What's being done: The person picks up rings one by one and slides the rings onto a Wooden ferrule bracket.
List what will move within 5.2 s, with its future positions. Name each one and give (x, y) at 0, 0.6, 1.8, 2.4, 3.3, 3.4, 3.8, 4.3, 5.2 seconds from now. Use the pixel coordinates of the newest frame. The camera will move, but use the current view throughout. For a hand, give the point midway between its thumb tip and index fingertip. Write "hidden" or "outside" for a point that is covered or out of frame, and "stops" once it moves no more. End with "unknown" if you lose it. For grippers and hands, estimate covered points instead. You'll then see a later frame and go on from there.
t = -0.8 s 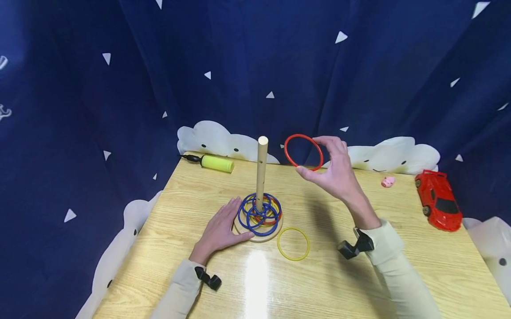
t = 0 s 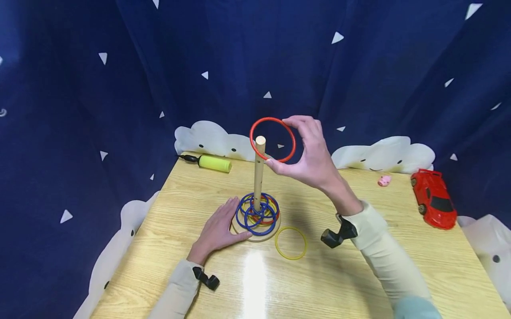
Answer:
red plastic ring: (273, 140) (258, 182) (251, 216) stops
yellow plastic ring: (291, 243) (291, 243) (291, 243) (291, 243) (299, 244) (303, 240) (309, 221) (308, 194) (285, 147)
right hand: (277, 144) (261, 184) (284, 220) (293, 241) (302, 243) (305, 239) (311, 221) (312, 194) (288, 149)

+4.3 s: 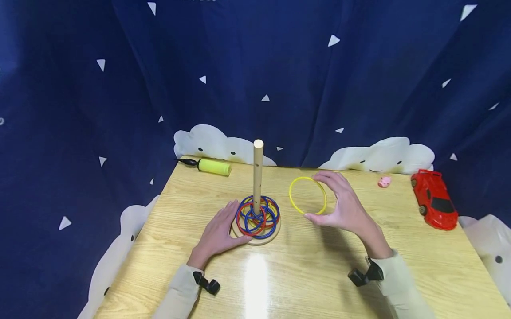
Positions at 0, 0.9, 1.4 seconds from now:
yellow plastic ring: (308, 197) (283, 150) (260, 170)
right hand: (312, 197) (287, 152) (264, 172)

